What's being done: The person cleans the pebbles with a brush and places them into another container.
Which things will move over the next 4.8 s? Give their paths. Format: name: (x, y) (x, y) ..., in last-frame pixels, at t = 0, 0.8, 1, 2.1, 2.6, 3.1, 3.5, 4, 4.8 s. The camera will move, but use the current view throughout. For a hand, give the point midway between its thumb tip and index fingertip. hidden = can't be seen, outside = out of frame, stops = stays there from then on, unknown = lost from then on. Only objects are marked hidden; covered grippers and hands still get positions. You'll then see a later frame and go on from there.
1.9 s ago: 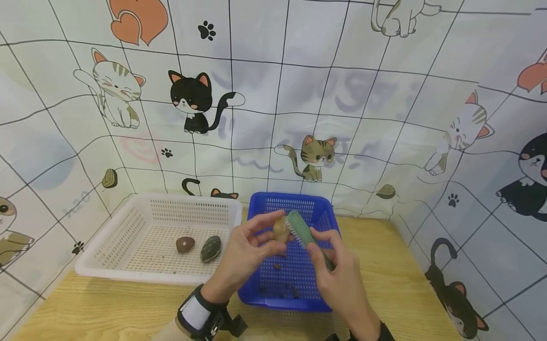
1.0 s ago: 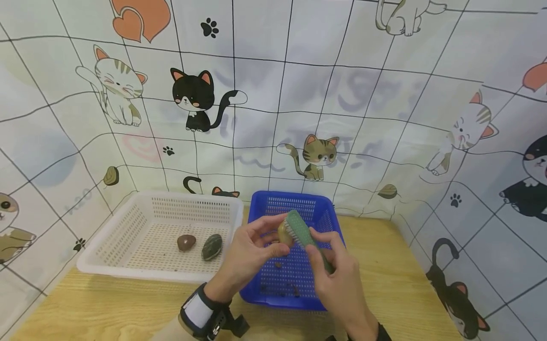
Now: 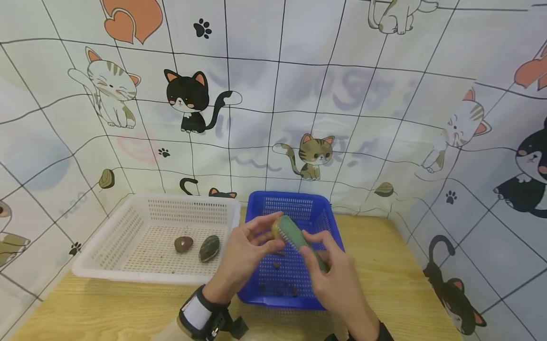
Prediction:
yellow-brown pebble: (276, 229) (286, 239) (282, 235) (286, 240) (282, 239) stops
left hand: (289, 228) (293, 238) stops

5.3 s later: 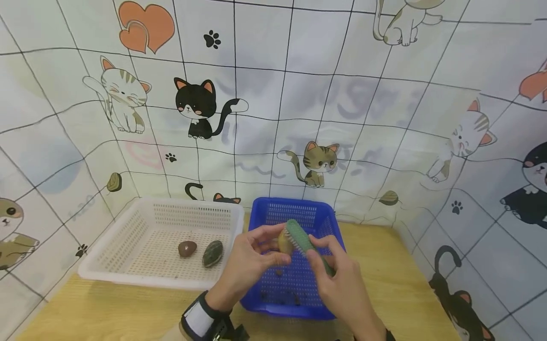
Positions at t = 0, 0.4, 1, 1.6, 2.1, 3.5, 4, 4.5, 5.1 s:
green scrub brush: (308, 246) (306, 247) (306, 246) (310, 243) (320, 237) (334, 236) (335, 236) (337, 235) (342, 232)
yellow-brown pebble: (285, 242) (284, 244) (286, 245) (288, 246) (272, 238) hidden (208, 243) stops
left hand: (293, 242) (292, 242) (294, 245) (297, 245) (280, 239) (210, 237) (217, 221) (268, 218) (297, 241)
right hand: (311, 250) (308, 251) (308, 250) (313, 246) (325, 240) (338, 236) (339, 235) (341, 233) (348, 231)

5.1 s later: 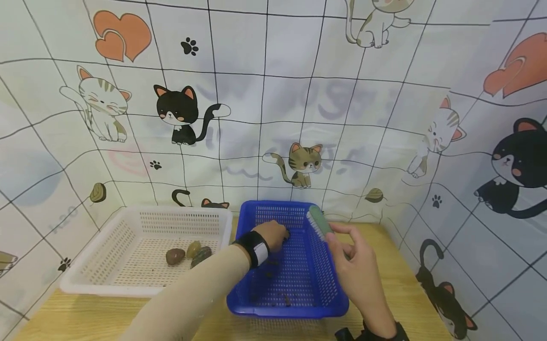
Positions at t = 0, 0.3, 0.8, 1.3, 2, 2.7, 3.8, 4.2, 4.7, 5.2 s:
green scrub brush: (325, 231) (326, 231) (325, 231) (325, 231) (323, 232) (321, 232) (297, 241) stops
whitish pebble: hidden hidden hidden hidden (290, 228) (288, 228) (274, 232) (271, 228) (274, 232) (273, 235)
left hand: (286, 242) (289, 243) (282, 242) (286, 243) (297, 231) (295, 231) (282, 230) stops
right hand: (330, 230) (331, 230) (329, 231) (329, 230) (328, 230) (326, 232) (299, 240) stops

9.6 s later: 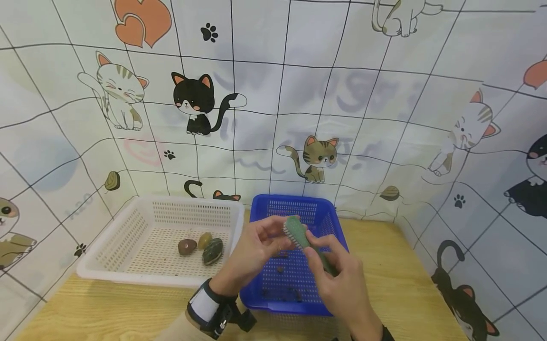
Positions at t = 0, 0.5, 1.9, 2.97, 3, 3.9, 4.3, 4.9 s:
green scrub brush: (307, 242) (312, 240) (312, 238) (312, 236) (314, 234) (321, 230) (317, 233) (313, 237)
whitish pebble: (286, 224) (285, 222) (287, 221) (294, 235) (295, 235) (289, 222) stops
right hand: (310, 247) (314, 245) (314, 243) (314, 242) (316, 241) (325, 233) (319, 237) (314, 242)

